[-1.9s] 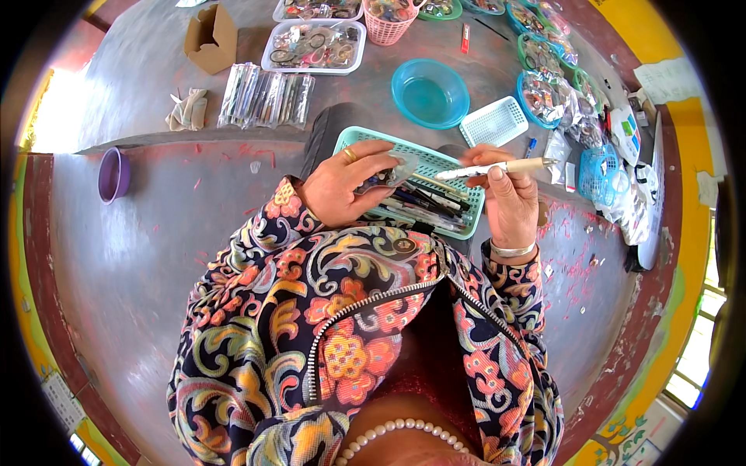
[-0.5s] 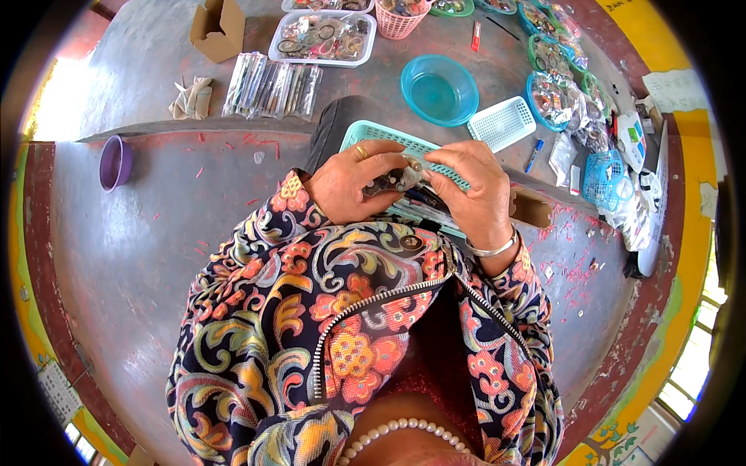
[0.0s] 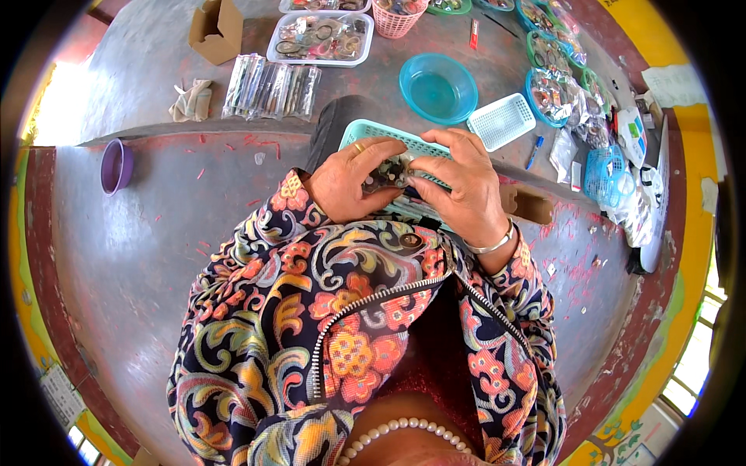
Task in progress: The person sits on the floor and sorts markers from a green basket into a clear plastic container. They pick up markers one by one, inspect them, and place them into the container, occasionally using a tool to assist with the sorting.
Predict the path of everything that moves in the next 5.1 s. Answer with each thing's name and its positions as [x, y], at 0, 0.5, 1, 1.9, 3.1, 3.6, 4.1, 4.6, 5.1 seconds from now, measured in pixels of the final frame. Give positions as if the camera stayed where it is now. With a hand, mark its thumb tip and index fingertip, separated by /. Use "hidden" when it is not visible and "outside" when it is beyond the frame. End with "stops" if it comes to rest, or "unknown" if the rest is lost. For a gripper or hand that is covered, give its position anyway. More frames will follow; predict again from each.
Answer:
clear plastic bag of pens: [388, 174] [391, 171] [403, 171] [406, 175] [399, 173] [401, 173] [400, 171] [402, 171] [394, 170]
cream white pen: hidden hidden hidden hidden [495, 176] [500, 172] [492, 187] [431, 167] [418, 156]
left hand: [390, 192]/[402, 149] [390, 194]/[403, 144] [389, 192]/[407, 164] [394, 189]/[413, 166] [391, 189]/[405, 161] [393, 189]/[408, 161] [396, 188]/[408, 155] [393, 189]/[404, 156] [391, 185]/[403, 151]
right hand: [420, 181]/[422, 166] [417, 163]/[424, 150] [433, 159]/[440, 160] [457, 167]/[459, 167] [500, 179]/[489, 172] [507, 179]/[497, 162] [483, 192]/[485, 171] [426, 179]/[430, 153] [416, 166]/[413, 144]

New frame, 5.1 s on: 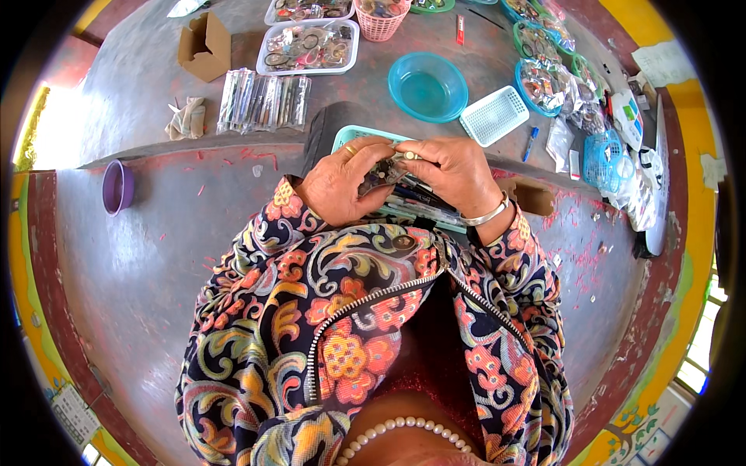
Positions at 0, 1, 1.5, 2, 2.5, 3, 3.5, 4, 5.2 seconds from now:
clear plastic bag of pens: [384, 172] [379, 162] [367, 149] [370, 150] [365, 149] [374, 142] stops
slim black pen: hidden hidden hidden hidden hidden hidden [421, 171] [435, 170] [483, 158]
left hand: [383, 188]/[391, 152] [372, 188]/[366, 128] [363, 178]/[364, 136] [365, 179]/[364, 139] [363, 179]/[363, 130] [361, 172]/[368, 159] [364, 173]/[366, 166] [360, 173]/[361, 166] [359, 175]/[362, 172]
right hand: [405, 167]/[400, 145] [416, 148]/[417, 156] [410, 137]/[409, 151] [420, 139]/[416, 126] [420, 150]/[404, 130] [433, 146]/[422, 125] [452, 176]/[454, 171] [471, 175]/[471, 171] [482, 170]/[469, 166]

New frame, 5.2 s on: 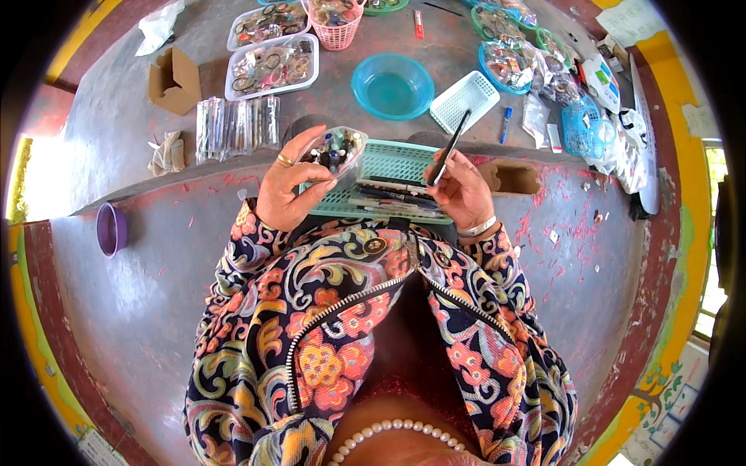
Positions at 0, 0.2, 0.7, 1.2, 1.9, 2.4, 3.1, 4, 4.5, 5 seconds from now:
clear plastic bag of pens: [337, 151] [335, 151] [335, 147] [333, 149] [321, 153] [330, 152] [332, 153] stops
slim black pen: [450, 147] [448, 126] [377, 152] [351, 146] [332, 158] hidden hidden hidden hidden hidden
black marker with white label: hidden hidden hidden hidden hidden hidden [403, 182] [420, 140] [434, 132] [413, 144]
right hand: [451, 159]/[436, 157] [449, 162]/[436, 146] [431, 154]/[423, 139] [376, 130]/[362, 119] [331, 163]/[328, 158] [371, 147]/[361, 146] [442, 191]/[434, 184] [446, 170]/[432, 165] [461, 163]/[431, 169] [464, 150]/[459, 136]

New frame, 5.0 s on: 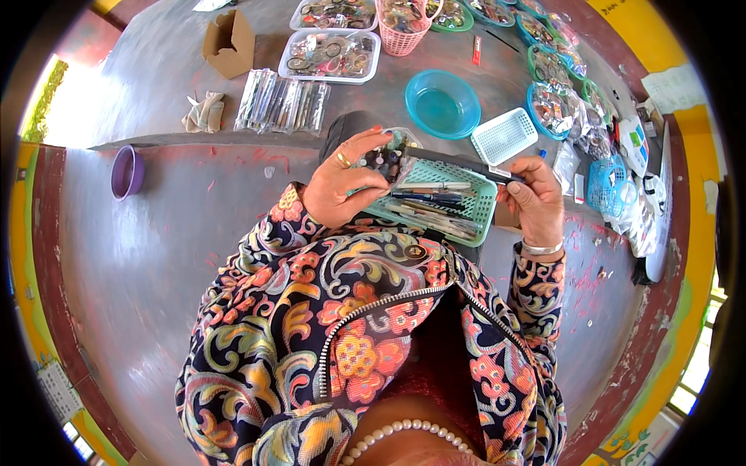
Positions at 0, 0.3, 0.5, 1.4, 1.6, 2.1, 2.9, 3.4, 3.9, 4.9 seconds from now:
black marker with white label: [464, 164] [452, 166] [446, 154] [397, 154] [404, 157] [380, 158] hidden hidden hidden hidden
white pen: hidden hidden hidden hidden hidden hidden hidden hidden [428, 190] [436, 175]
left hand: [379, 192]/[381, 186] [379, 194]/[380, 188] [378, 195]/[381, 188] [373, 195]/[381, 190] [372, 201]/[380, 198] [377, 201]/[385, 195] [368, 201]/[381, 192] stops
right hand: [510, 181]/[507, 166] [496, 168]/[499, 148] [492, 160]/[491, 138] [411, 155]/[408, 138] [418, 161]/[413, 144] [400, 171]/[391, 165] [425, 161]/[417, 150] [459, 190]/[456, 187] [464, 199]/[464, 194] [487, 193]/[477, 179]

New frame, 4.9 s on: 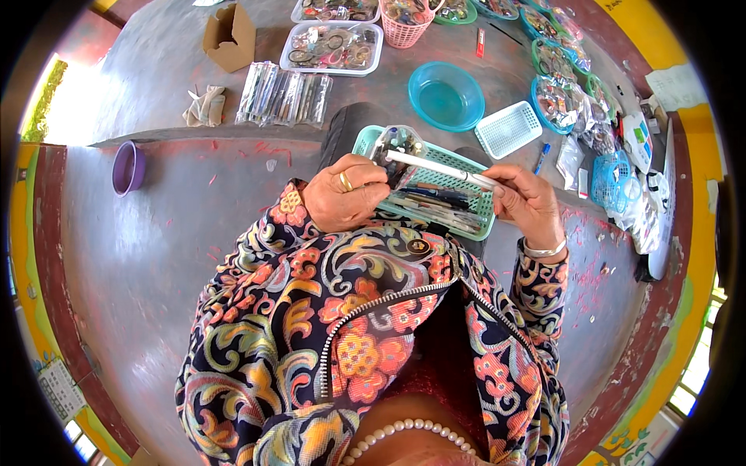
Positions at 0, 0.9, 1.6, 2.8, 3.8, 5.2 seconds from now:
white pen: [443, 169] [425, 167] [401, 170] hidden hidden hidden
left hand: [371, 199]/[388, 187] [372, 205]/[389, 194] [371, 207]/[389, 193] [379, 193]/[380, 186] [388, 190]/[383, 141] [385, 183]/[382, 143]
right hand: [495, 188]/[485, 174] [462, 172]/[450, 150] [414, 173]/[408, 160] [409, 175]/[403, 134] [401, 180]/[398, 144] [468, 190]/[466, 180]

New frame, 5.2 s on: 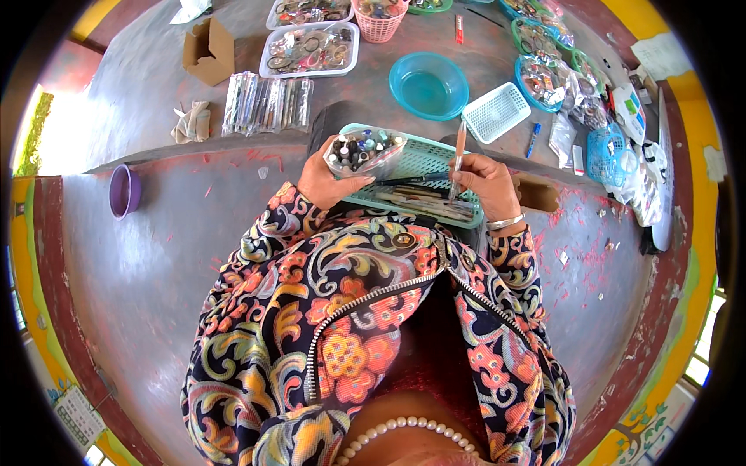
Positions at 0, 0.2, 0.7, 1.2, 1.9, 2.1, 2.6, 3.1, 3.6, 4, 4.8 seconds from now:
clear pen with peach cap: [457, 161] [461, 167] [459, 167] [448, 146] [403, 135] [395, 141] [371, 146] [369, 154] [367, 163] hidden hidden
right hand: [454, 177]/[451, 167] [464, 170]/[453, 160] [458, 177]/[446, 164] [474, 170]/[462, 147] [443, 128]/[437, 104] [429, 130]/[418, 108] [385, 131]/[368, 115] [376, 151]/[377, 139] [376, 166]/[372, 160] [377, 163]/[374, 156] [401, 162]/[404, 117]

